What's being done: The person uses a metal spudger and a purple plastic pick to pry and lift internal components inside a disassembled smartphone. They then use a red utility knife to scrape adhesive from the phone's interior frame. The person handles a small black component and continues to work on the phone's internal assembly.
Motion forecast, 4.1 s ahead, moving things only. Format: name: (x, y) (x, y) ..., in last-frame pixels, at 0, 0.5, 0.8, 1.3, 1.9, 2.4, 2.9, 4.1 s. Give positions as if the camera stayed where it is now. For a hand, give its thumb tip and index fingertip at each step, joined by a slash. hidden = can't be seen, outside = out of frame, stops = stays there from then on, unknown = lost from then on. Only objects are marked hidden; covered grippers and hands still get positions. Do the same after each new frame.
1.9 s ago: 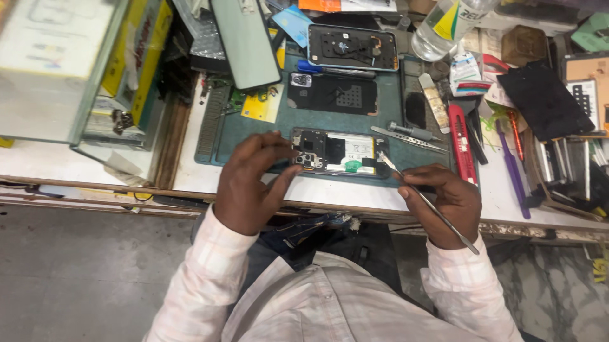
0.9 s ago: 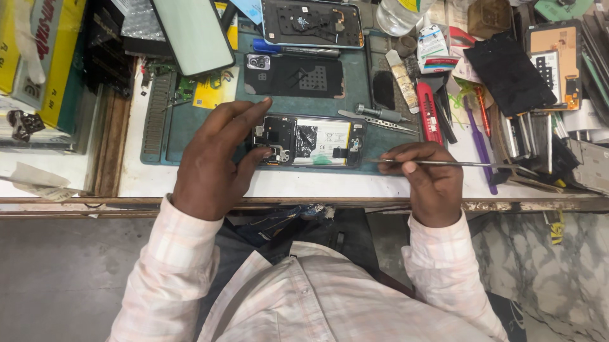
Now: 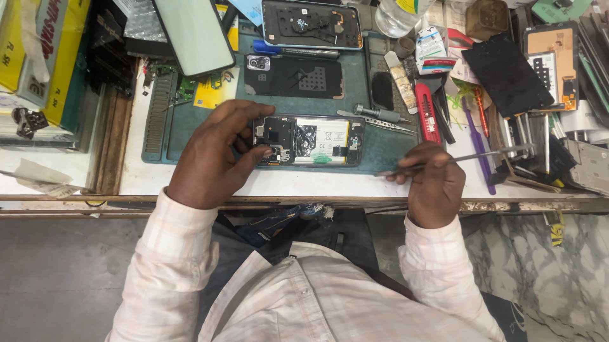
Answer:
metal spudger: (455, 160) (440, 149) (405, 140) (409, 156) (384, 173) (343, 174) (335, 171) (331, 161)
right hand: (443, 156)/(406, 166) (402, 149)/(397, 151) (389, 141)/(385, 145) (376, 163)/(373, 160) (344, 174)/(344, 166) (314, 174)/(312, 166) (307, 171)/(303, 163) (298, 165)/(293, 161)

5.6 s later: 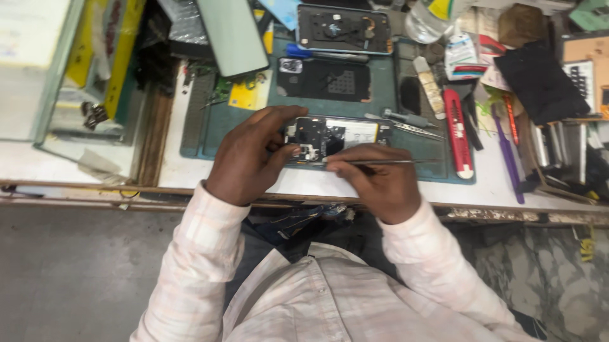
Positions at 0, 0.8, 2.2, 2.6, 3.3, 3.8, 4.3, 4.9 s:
metal spudger: (373, 161) (449, 127) (434, 115) stops
purple toothbrush: (508, 153) (508, 153) (346, 188) (347, 180) (425, 184) (431, 153) (335, 140) (435, 156)
left hand: (297, 152)/(301, 110) (299, 151)/(307, 109) (293, 153)/(300, 111) (291, 153)/(298, 110) (295, 150)/(301, 106) (294, 152)/(302, 108) (294, 152)/(292, 82) (293, 154)/(299, 87)
right hand: (334, 165)/(333, 159) (432, 136)/(450, 142) (378, 198)/(355, 181) (370, 188)/(354, 170) (432, 196)/(432, 180) (434, 162)/(439, 150) (348, 151)/(351, 133) (437, 164)/(445, 149)

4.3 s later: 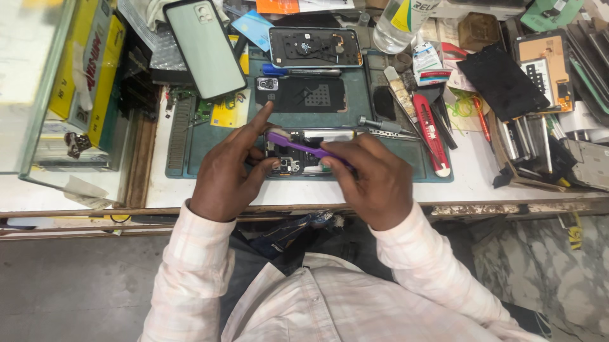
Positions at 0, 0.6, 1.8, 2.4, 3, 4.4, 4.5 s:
purple toothbrush: (313, 151) (410, 158) (318, 163) (311, 137) (294, 181) (479, 154) (469, 148)
left hand: (278, 166)/(269, 100) (277, 168)/(276, 104) (274, 167)/(255, 91) (271, 169)/(255, 97) (248, 158)/(268, 125) (274, 157)/(284, 124) (272, 159)/(281, 125)
right hand: (328, 160)/(329, 144) (415, 166)/(420, 152) (337, 169)/(339, 154) (331, 140)/(332, 127) (318, 182)/(319, 169) (456, 168)/(462, 155) (431, 161)/(435, 143)

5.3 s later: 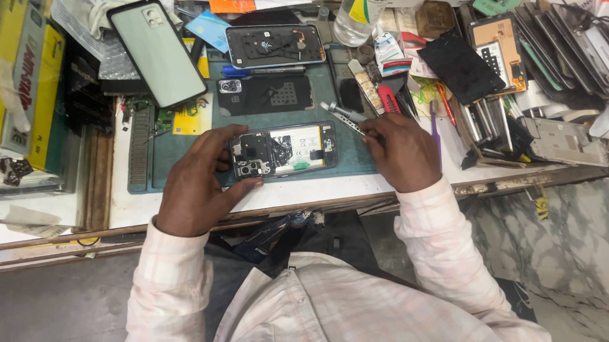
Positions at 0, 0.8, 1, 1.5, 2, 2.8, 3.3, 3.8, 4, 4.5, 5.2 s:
perforated metal tweezers: (354, 125) (385, 138) (397, 154) (369, 173) (370, 172) (364, 163) (373, 152) (377, 151) (378, 150) (366, 155) (369, 111)
left hand: (258, 185)/(243, 127) (257, 185)/(240, 128) (259, 183)/(241, 129) (279, 184)/(250, 130) (285, 191)/(255, 135) (284, 193)/(259, 149) (284, 193)/(259, 146) (282, 193)/(259, 148) (284, 195)/(258, 148) (283, 196)/(258, 149) (280, 191)/(256, 146)
right hand: (367, 138)/(364, 127) (368, 150)/(379, 133) (364, 149)/(376, 136) (347, 162)/(351, 149) (346, 160)/(352, 149) (340, 150)/(343, 144) (342, 143)/(347, 140) (345, 143)/(350, 143) (348, 140)/(351, 142) (338, 145)/(344, 141) (426, 133)/(423, 118)

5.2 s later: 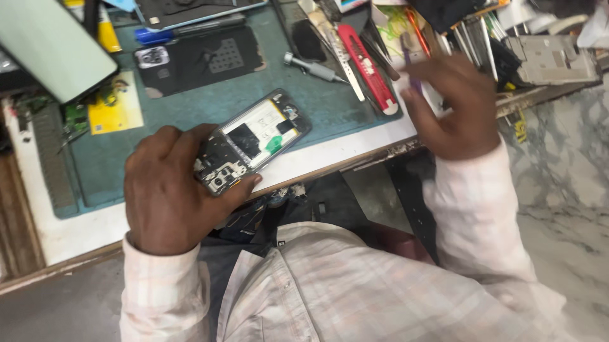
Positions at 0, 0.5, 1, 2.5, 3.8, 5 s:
opened smartphone with exposed battery: (252, 143) (255, 143) (249, 149) (243, 155) (243, 155) (254, 150)
black cable with small connector: hidden (354, 190) hidden (282, 243) (274, 218) (344, 106)
left hand: (250, 181)/(211, 133) (253, 181)/(214, 133) (251, 188)/(209, 135) (288, 267)/(269, 178) (301, 244)/(298, 233) (257, 191)/(200, 128)
right hand: (410, 90)/(405, 73) (341, 195)/(343, 184) (416, 212)/(427, 214) (305, 252)/(288, 215) (307, 248)/(306, 217) (345, 111)/(356, 106)

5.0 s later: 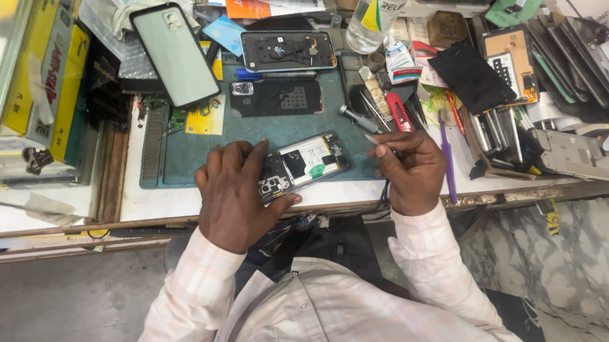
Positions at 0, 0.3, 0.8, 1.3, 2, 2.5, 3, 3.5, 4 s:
opened smartphone with exposed battery: (301, 165) (302, 161) (305, 162) (304, 163) (303, 163) (302, 163) (295, 167) (283, 159) (293, 167)
black cable with small connector: (379, 144) (368, 138) (355, 135) (352, 132) (337, 138) (340, 136) (316, 158) (288, 174) (320, 149)
left hand: (295, 200)/(264, 141) (294, 197)/(275, 143) (301, 205)/(279, 148) (303, 205)/(280, 148) (302, 206)/(279, 148) (300, 204)/(278, 149) (299, 207)/(272, 140) (291, 203)/(246, 125) (299, 211)/(252, 127)
right hand: (379, 149)/(389, 146) (365, 140)/(377, 137) (351, 138)/(361, 133) (344, 133)/(354, 130) (331, 138)/(337, 134) (331, 135)/(339, 132) (306, 154)/(315, 149) (282, 177)/(290, 170) (321, 144)/(329, 143)

